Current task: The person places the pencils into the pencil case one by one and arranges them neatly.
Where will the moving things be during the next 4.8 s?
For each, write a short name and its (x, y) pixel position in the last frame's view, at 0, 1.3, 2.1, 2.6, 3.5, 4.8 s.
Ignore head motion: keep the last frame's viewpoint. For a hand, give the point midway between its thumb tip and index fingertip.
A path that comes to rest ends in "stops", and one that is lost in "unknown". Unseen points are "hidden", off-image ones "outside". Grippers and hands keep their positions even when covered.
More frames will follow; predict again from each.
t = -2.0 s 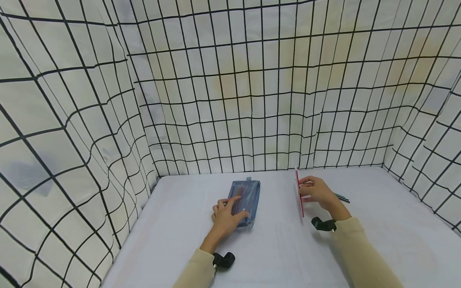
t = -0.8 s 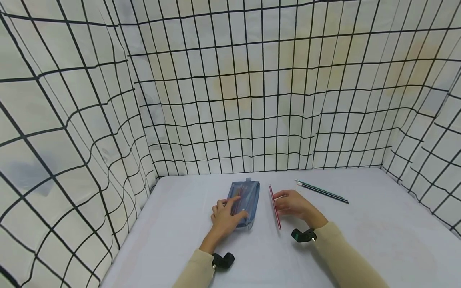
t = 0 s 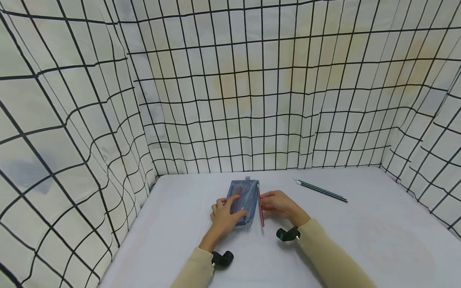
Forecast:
right hand: (251, 199) (243, 195) (268, 189) (287, 186) (305, 188) (311, 191)

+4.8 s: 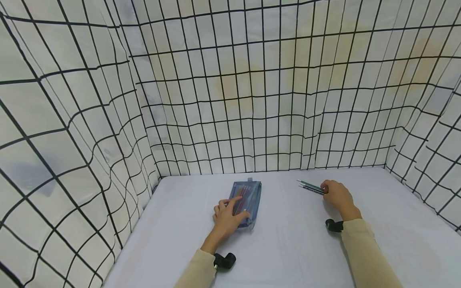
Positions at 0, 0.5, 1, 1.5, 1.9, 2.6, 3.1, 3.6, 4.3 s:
black pencil: (326, 194) (325, 194) (324, 197) (323, 193) (321, 191) (315, 192) (308, 190) (302, 190) (294, 192)
right hand: (314, 192) (312, 192) (311, 193) (308, 190) (307, 187) (302, 183) (297, 183) (292, 182) (284, 184)

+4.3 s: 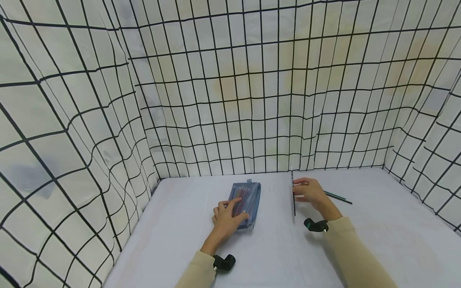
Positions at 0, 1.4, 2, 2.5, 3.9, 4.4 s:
black pencil: (293, 193) (266, 208) (258, 206) hidden hidden hidden
right hand: (283, 185) (256, 201) (249, 198) (246, 197) (278, 188) (294, 187)

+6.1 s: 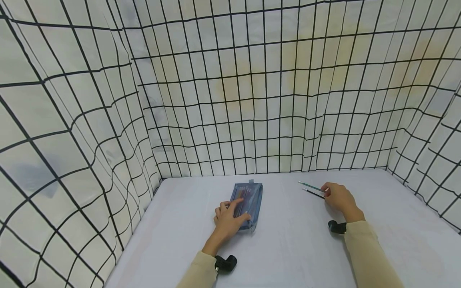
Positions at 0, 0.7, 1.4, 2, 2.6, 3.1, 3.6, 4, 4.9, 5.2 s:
black pencil: (329, 200) (328, 200) (326, 197) (322, 195) (315, 196) (308, 195) (297, 197) (287, 201) (271, 208) (266, 209)
right hand: (315, 195) (314, 196) (311, 192) (308, 188) (303, 187) (297, 187) (286, 188) (278, 193) (261, 200) (256, 202)

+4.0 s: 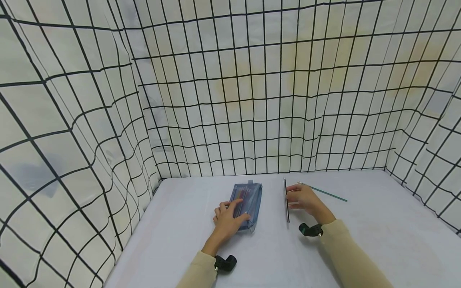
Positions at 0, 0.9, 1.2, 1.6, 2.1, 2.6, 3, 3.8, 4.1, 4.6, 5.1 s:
black pencil: (287, 201) (271, 208) (265, 209) (259, 207) hidden hidden hidden hidden hidden hidden hidden
right hand: (277, 193) (261, 200) (255, 202) (251, 200) (247, 197) (246, 197) (247, 198) (267, 191) (279, 187) (292, 183) (302, 185)

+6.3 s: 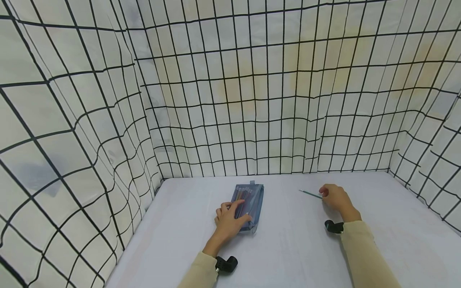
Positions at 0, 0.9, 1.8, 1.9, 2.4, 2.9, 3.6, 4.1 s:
green pencil: (324, 198) (323, 193) (319, 192) (318, 192) (315, 193) (311, 194) (301, 194) (293, 195)
right hand: (313, 196) (310, 191) (306, 186) (305, 186) (303, 186) (300, 186) (291, 187) (284, 188)

